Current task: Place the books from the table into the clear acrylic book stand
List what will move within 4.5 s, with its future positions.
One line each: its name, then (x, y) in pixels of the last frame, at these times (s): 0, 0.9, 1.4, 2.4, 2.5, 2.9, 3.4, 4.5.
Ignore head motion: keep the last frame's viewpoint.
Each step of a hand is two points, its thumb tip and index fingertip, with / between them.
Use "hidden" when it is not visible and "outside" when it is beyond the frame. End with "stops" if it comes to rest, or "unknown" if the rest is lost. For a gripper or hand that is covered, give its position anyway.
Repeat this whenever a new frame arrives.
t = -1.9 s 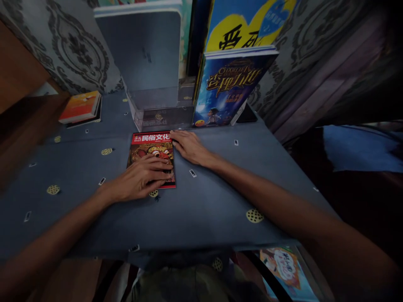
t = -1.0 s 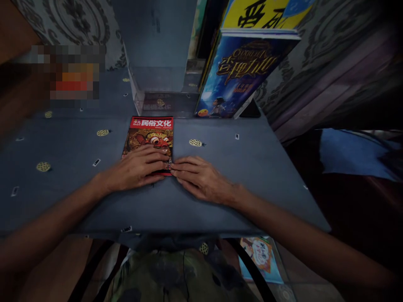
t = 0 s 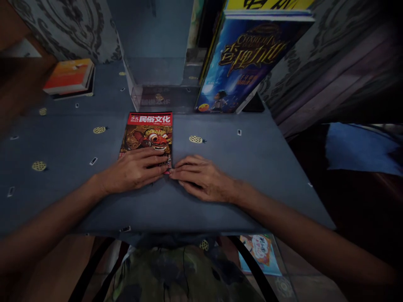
left hand: (160, 175)/(168, 170) (109, 183)/(120, 174) (112, 178)/(121, 175) (132, 128)/(138, 121) (132, 128)/(138, 121) (131, 128)/(139, 121) (129, 127)/(136, 120) (130, 122)/(133, 124)
right hand: (179, 182)/(167, 181) (178, 183)/(165, 181) (162, 203)/(147, 180) (148, 137)/(151, 122) (149, 139)/(153, 123) (149, 161)/(157, 137) (150, 163)/(157, 141) (167, 142)/(171, 121)

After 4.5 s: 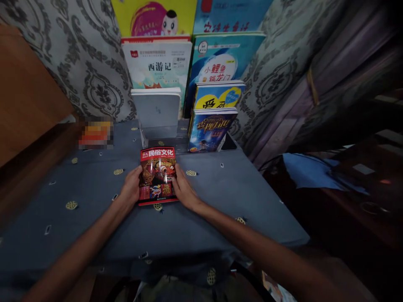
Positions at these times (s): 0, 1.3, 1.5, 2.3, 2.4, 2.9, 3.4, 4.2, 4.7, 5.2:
red folk culture book with black back cover: (157, 175) (166, 163) (169, 181) (169, 197) (169, 198) (168, 197) (167, 197) (168, 200) (168, 190) (168, 178)
left hand: (145, 165)/(147, 166) (143, 162)/(153, 163) (145, 183)/(155, 176) (153, 215)/(159, 198) (154, 216)/(158, 199) (159, 212)/(160, 194) (158, 211)/(160, 191) (165, 260)/(175, 222) unknown
right hand: (171, 178)/(173, 162) (187, 163)/(178, 159) (190, 178)/(179, 174) (174, 193)/(166, 182) (168, 188)/(164, 175) (170, 180)/(166, 169) (183, 213)/(175, 192) (182, 224)/(177, 199) unknown

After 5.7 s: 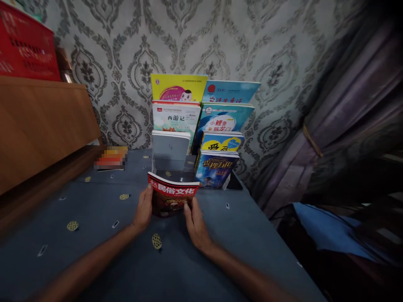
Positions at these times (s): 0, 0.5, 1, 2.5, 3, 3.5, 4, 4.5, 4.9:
red folk culture book with black back cover: (171, 196) (171, 174) (172, 138) (173, 147) (173, 150) stops
left hand: (152, 182)/(163, 192) (151, 162)/(162, 165) (148, 129)/(161, 129) (158, 143)/(157, 145) (158, 145)/(159, 127) (158, 143)/(159, 128) (154, 140)/(151, 126) (154, 141)/(154, 131) (154, 141)/(157, 134)
right hand: (186, 203)/(181, 198) (186, 179)/(185, 167) (190, 146)/(186, 141) (186, 154)/(185, 147) (185, 154)/(184, 146) (185, 156)/(184, 148) (184, 154)/(185, 142) stops

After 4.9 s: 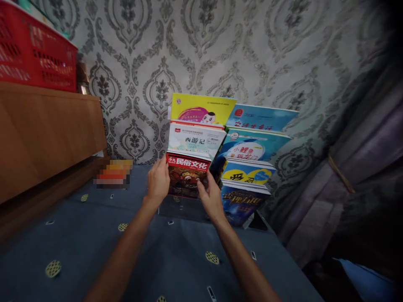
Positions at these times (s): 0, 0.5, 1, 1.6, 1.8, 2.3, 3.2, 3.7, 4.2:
left hand: (165, 164)/(168, 155) (165, 163)/(168, 156) (165, 164)/(169, 155) (165, 164)/(170, 158) (166, 164)/(170, 157) (167, 169)/(169, 159) (184, 197)/(192, 184) (187, 193)/(197, 182) (123, 187)/(122, 180)
right hand: (198, 180)/(202, 165) (196, 181)/(202, 167) (197, 182)/(202, 167) (197, 182)/(202, 165) (197, 183)/(202, 164) (196, 188)/(209, 169) (203, 244)/(196, 223) (202, 243)/(193, 226) (201, 242)/(190, 229)

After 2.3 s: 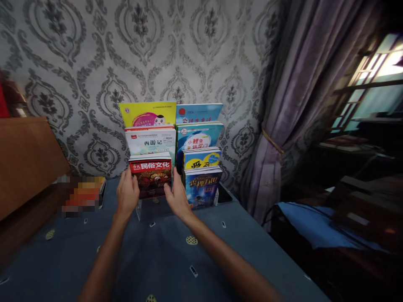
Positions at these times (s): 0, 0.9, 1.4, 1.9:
left hand: (134, 175)/(136, 166) (154, 196)/(158, 183) (157, 192)/(163, 180) (95, 207)/(94, 200)
right hand: (164, 185)/(173, 165) (182, 232)/(173, 216) (181, 232)/(172, 220) (179, 231)/(169, 223)

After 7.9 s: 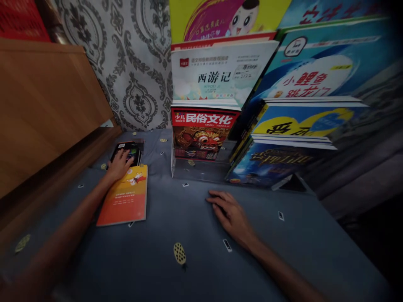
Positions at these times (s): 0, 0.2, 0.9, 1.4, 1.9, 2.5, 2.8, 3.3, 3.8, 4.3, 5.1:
orange and yellow book: (125, 195) (125, 195) (151, 246) (171, 266) (171, 266) (171, 266) (174, 265) (197, 239) (200, 228) stops
left hand: (131, 157)/(129, 150) (130, 167)/(127, 158) (160, 195)/(159, 184) (143, 172)/(143, 163) (135, 165)/(135, 158) (152, 197)/(154, 182) outside/(176, 262) (193, 295)/(202, 248) (149, 197)/(145, 183) (196, 204)/(197, 189) (207, 206)/(212, 192)
right hand: (214, 204)/(203, 201) (213, 204)/(202, 201) (212, 205)/(202, 201) (213, 206)/(203, 202) (214, 206)/(203, 202) (209, 209)/(199, 204) (208, 211)/(197, 204) (224, 195)/(215, 190) (219, 200)/(211, 192) (202, 218)/(195, 200) (220, 201)/(212, 185)

